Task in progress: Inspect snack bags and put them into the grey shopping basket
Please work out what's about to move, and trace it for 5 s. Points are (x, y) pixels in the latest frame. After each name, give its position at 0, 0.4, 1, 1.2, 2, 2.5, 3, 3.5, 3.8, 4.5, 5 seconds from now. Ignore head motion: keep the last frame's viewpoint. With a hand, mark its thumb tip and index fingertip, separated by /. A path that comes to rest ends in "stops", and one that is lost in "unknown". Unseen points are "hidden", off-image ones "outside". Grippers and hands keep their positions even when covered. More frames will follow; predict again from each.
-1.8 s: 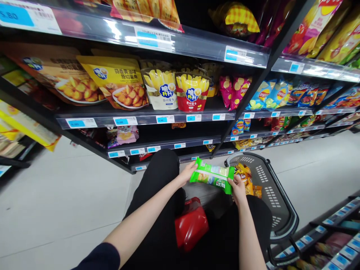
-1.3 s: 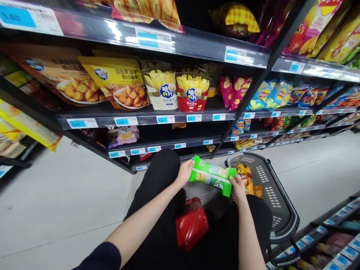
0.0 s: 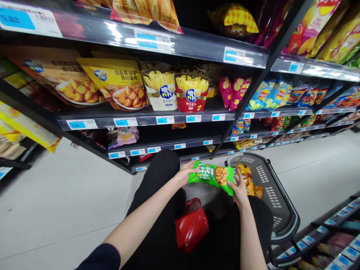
green peanut snack bag: (211, 176) (212, 177) (212, 177) (212, 177) (215, 177) (216, 188) (216, 174) (212, 174) (211, 174) (211, 178) (216, 187)
left hand: (200, 170)/(199, 161) (200, 165)/(201, 161) (197, 163)/(197, 157) (197, 163)/(197, 157) (200, 167)/(203, 161) (203, 187)/(206, 187) (202, 168)/(202, 165) (196, 163)/(196, 163) (193, 162)/(192, 164) (200, 167)/(205, 179) (201, 186)/(207, 176)
right hand: (228, 182)/(234, 170) (226, 181)/(228, 176) (226, 179)/(226, 175) (226, 179)/(226, 175) (231, 178)/(231, 174) (232, 180)/(234, 179) (237, 178)/(236, 174) (225, 177)/(224, 175) (227, 177)/(223, 173) (227, 178)/(227, 181) (237, 178)/(235, 178)

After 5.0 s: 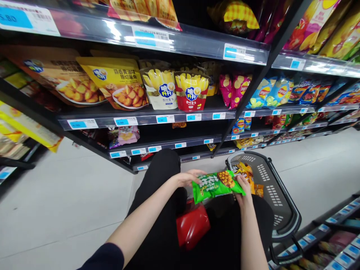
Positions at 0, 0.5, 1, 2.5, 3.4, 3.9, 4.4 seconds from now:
green peanut snack bag: (217, 185) (214, 178) (212, 176) (218, 171) stops
left hand: (202, 185)/(207, 175) (200, 166)/(201, 166) (198, 161)/(195, 162) (200, 169)/(198, 173) (200, 163)/(199, 165) (201, 170)/(198, 162) (198, 167)/(196, 165)
right hand: (238, 177)/(236, 176) (231, 179)/(234, 169) (226, 178)/(227, 174) (234, 176)/(234, 178) (237, 175)/(235, 174) (231, 180)/(237, 169) (231, 180)/(235, 181)

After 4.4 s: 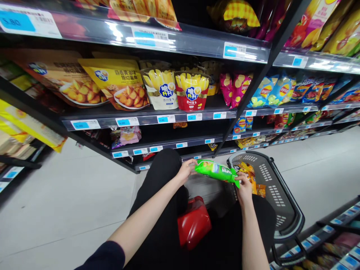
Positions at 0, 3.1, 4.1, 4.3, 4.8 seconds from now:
green peanut snack bag: (217, 173) (185, 251) (266, 191) (289, 203) (288, 197)
left hand: (199, 167)/(197, 165) (126, 211)/(134, 225) (224, 210)/(227, 183) (267, 242)/(257, 244) (270, 230)/(260, 249)

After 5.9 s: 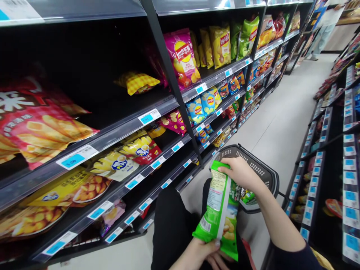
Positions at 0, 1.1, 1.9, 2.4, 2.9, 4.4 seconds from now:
green peanut snack bag: (220, 211) (212, 212) (224, 227) (225, 209) (222, 209) (231, 228)
left hand: (221, 242)/(230, 235) (213, 243)/(214, 261) (206, 229)/(215, 222) (209, 257)/(208, 236) (211, 258)/(217, 251) (190, 216)/(189, 214)
right hand: (219, 168)/(225, 172) (213, 172)/(213, 175) (238, 248)/(236, 259) (253, 176)/(244, 187) (241, 166)/(236, 167) (279, 228)/(277, 245)

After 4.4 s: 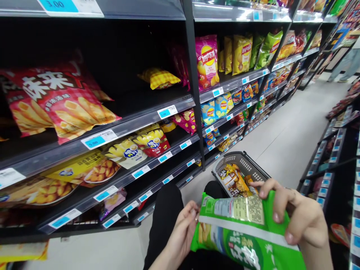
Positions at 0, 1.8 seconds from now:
green peanut snack bag: (242, 229) (229, 215)
left hand: (197, 211)/(197, 210) (209, 223)/(215, 223)
right hand: (297, 234)/(294, 250) (245, 179)/(245, 182)

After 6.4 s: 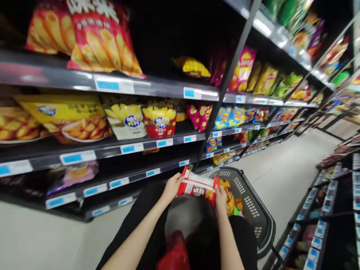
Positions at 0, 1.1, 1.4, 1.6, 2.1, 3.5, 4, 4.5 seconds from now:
red peanut snack bag: (199, 187) (198, 185) (195, 185) (197, 187) (201, 189) (192, 199) (206, 195) (201, 217)
left hand: (184, 178)/(183, 183) (181, 178)/(185, 177) (180, 181)/(179, 175) (181, 184)/(182, 176) (185, 185)/(182, 184) (194, 195)/(191, 190) (189, 200)/(189, 180) (195, 224)/(202, 217)
right hand: (216, 185)/(213, 185) (222, 188)/(216, 190) (210, 193)/(214, 189) (213, 191)/(216, 184) (216, 190)/(215, 187) unknown

